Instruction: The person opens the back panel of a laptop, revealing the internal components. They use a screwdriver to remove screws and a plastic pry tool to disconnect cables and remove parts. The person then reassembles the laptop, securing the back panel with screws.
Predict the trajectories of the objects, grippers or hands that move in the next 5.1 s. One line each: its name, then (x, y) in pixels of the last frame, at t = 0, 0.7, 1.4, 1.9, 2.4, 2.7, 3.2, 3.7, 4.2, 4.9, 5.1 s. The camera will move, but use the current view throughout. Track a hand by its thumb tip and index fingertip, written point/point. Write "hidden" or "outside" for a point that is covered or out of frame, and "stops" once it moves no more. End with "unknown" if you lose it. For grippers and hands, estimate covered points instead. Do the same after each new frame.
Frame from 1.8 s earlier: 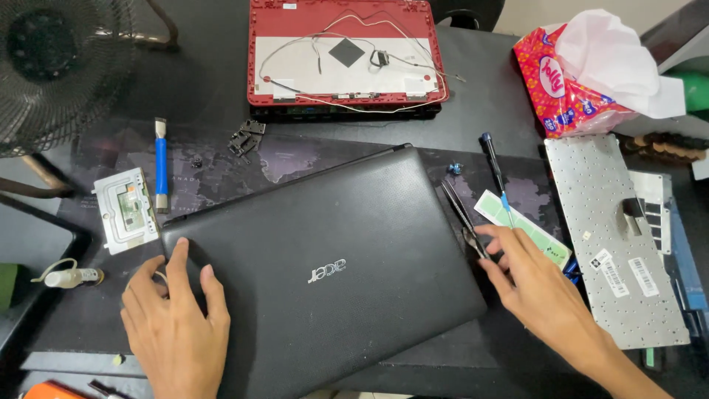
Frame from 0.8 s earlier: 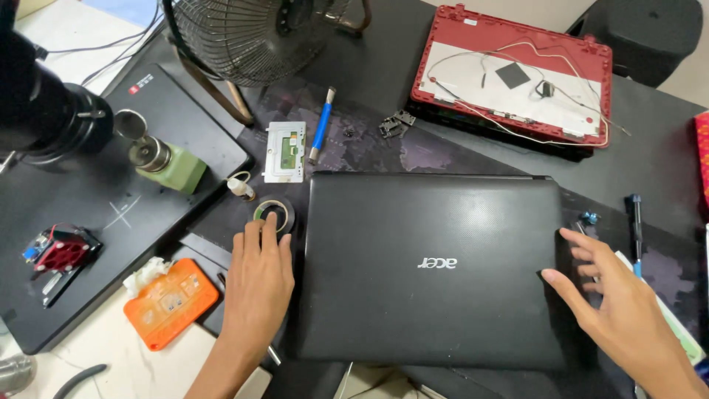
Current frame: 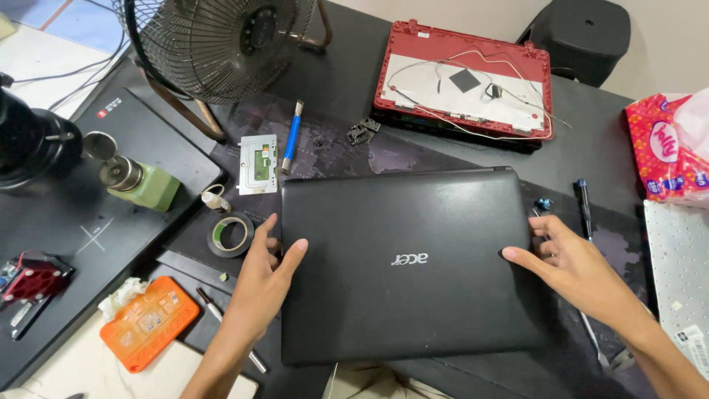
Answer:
black Acer laptop: (408, 266) (472, 228) (414, 281) (399, 288) (414, 288) (411, 264) (410, 266) (402, 239) (398, 231) (398, 222) (398, 222)
black and blue screwdriver: (585, 216) (585, 216) (585, 216) (585, 216) (585, 216) (585, 216) (585, 216) (585, 216) (585, 216) (604, 211) (619, 196)
left hand: (302, 242)/(278, 215) (264, 249)/(270, 197) (250, 316)/(253, 290) (237, 322)/(240, 306) unknown
right hand: (511, 253)/(526, 227) (589, 233)/(613, 206) (546, 319)/(585, 284) (555, 312)/(556, 303) (593, 349)/(601, 312) (576, 297)/(602, 260) (547, 358)/(563, 314) (528, 325)/(527, 293) (513, 316)/(516, 286) (590, 208)/(610, 189) (603, 201)/(615, 184)

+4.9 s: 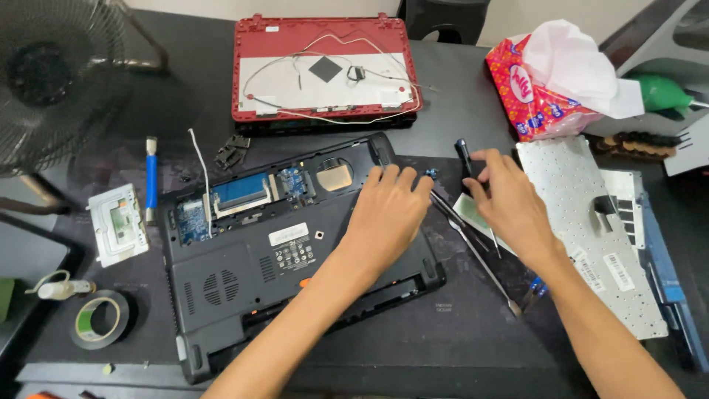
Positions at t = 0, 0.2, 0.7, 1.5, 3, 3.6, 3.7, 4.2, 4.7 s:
black and blue screwdriver: (474, 183) (479, 167) (498, 165) (528, 202) (517, 191) (568, 182) (578, 210) (567, 213) (556, 211)
small blue magnet holding screws: (431, 173) (438, 173) (454, 172) (471, 187) hidden hidden hidden hidden hidden
left hand: (420, 206)/(420, 189) (419, 182)/(432, 164) (460, 180)/(458, 160) (477, 190)/(483, 176) (463, 186)/(468, 166) (463, 187)/(464, 178) stops
right hand: (465, 182)/(476, 159) (473, 173)/(479, 153) (486, 164)/(476, 165) (499, 191)/(500, 180) (489, 189)/(486, 187) (553, 180)/(529, 178) (562, 193)/(555, 176) (570, 209)/(597, 205) (550, 213)/(582, 210)

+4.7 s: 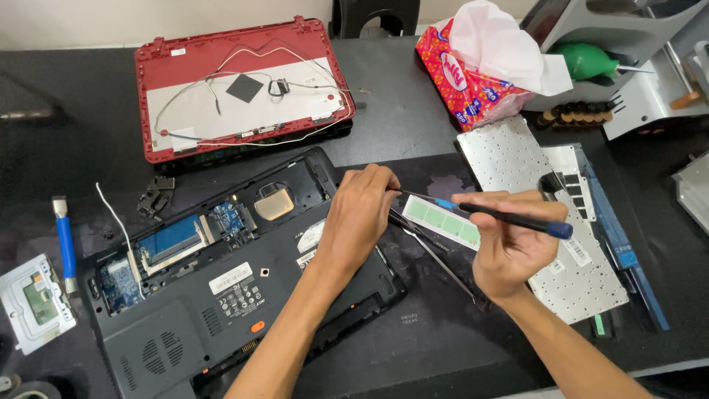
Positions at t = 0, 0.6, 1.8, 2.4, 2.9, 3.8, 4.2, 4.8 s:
black and blue screwdriver: (487, 212) (410, 238) outside outside outside outside outside outside
left hand: (397, 195)/(391, 186) (119, 389)/(100, 378) outside outside outside outside outside outside
right hand: (480, 216)/(510, 209) (382, 249)/(448, 199) outside outside outside outside outside outside

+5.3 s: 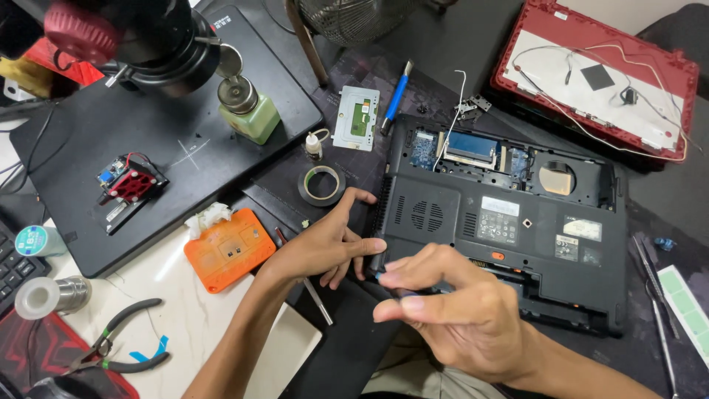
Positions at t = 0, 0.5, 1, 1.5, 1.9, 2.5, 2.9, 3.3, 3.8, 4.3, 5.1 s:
black and blue screwdriver: (399, 288) (388, 282) (423, 259) (291, 338) (332, 329) (373, 321) (436, 206) outside outside (610, 14) outside
black wire desk fan: (354, 20) (354, 20) (354, 20) (354, 20) (354, 20) (354, 20) (354, 20) (354, 20) outside outside outside
left hand: (382, 244)/(372, 205) (381, 244)/(369, 204) (381, 245)/(371, 204) (374, 244)/(372, 200) (378, 244)/(368, 203) (381, 249)/(371, 209) (357, 176)/(354, 149) outside outside (340, 22)/outside (688, 248)/outside
right hand: (393, 306)/(400, 293) (391, 307)/(389, 294) (427, 274)/(450, 237) (329, 313)/(325, 244) outside/(283, 380) outside/(345, 385) (402, 240)/(449, 206) outside outside outside outside

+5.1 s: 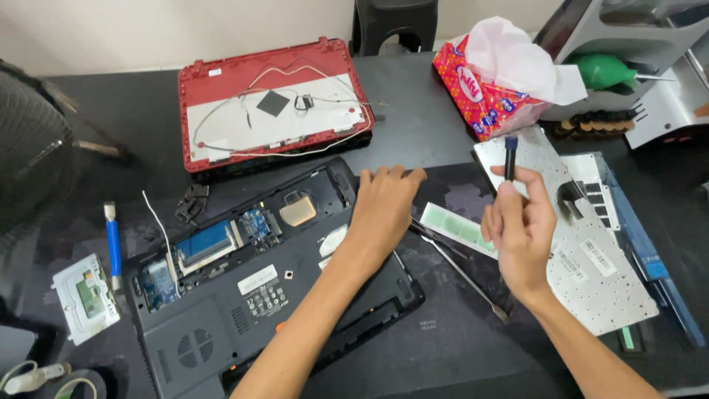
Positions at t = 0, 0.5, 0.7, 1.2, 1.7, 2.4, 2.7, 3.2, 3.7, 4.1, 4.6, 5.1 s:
black and blue screwdriver: (508, 194) (479, 207) (477, 205) (481, 201) (492, 193) (540, 184) (527, 183) (531, 181) (500, 273) (475, 276) (471, 288) (470, 292)
small blue magnet holding screws: hidden (432, 198) (436, 201) hidden hidden hidden hidden hidden (416, 192) stops
left hand: (397, 198)/(417, 179) (435, 205)/(435, 184) (440, 208)/(440, 186) (423, 204)/(428, 177) (429, 202)/(427, 198) (420, 196)/(420, 193) (416, 195)/(417, 192) (428, 196)/(427, 191) (450, 218)/(420, 246) (456, 240)/(412, 266) stops
right hand: (504, 184)/(492, 173) (452, 208)/(448, 205) (449, 206)/(446, 203) (450, 204)/(449, 201) (490, 185)/(459, 194) (555, 184)/(572, 176) (542, 182)/(557, 174) (544, 179)/(588, 149) (509, 275)/(507, 251) (463, 287)/(518, 258) (474, 294)/(523, 274) (471, 301)/(520, 280)

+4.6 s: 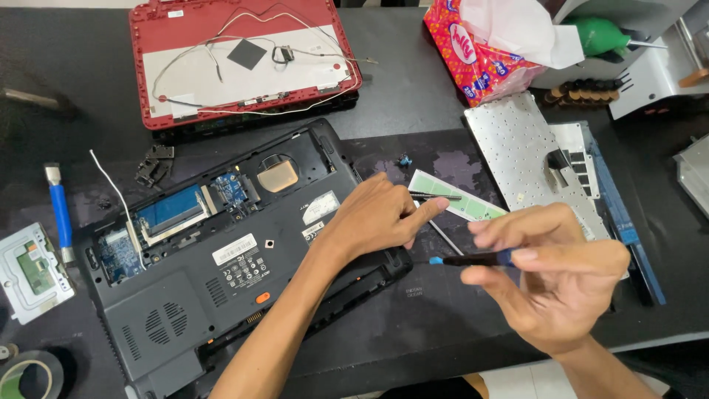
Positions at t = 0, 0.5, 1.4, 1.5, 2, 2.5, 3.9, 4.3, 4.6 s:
black Acer laptop: (244, 260) (244, 260) (244, 260) (244, 260) (244, 260) (244, 260) (268, 287) (294, 310) (288, 313)
black and blue screwdriver: (468, 259) (467, 264) (465, 259) (469, 270) (461, 226) (452, 165) (387, 162) stops
metal tweezers: (432, 196) (432, 196) (432, 196) (432, 196) (432, 196) (432, 196) (421, 201) (326, 222) (226, 272)
left hand: (445, 207)/(402, 243) (446, 207)/(404, 243) (441, 211)/(401, 243) (441, 211)/(400, 244) (431, 209)/(405, 223) (326, 191)/(319, 187) (106, 282)/(110, 255) (122, 314)/(126, 274) (108, 347)/(117, 324)
right hand: (473, 265)/(528, 243) (471, 273)/(526, 249) (484, 265)/(520, 239) (470, 276)/(526, 250) (466, 228)/(513, 189) (444, 174)/(435, 144) (434, 206)/(443, 190) (357, 222)/(350, 205) (267, 245)/(258, 240)

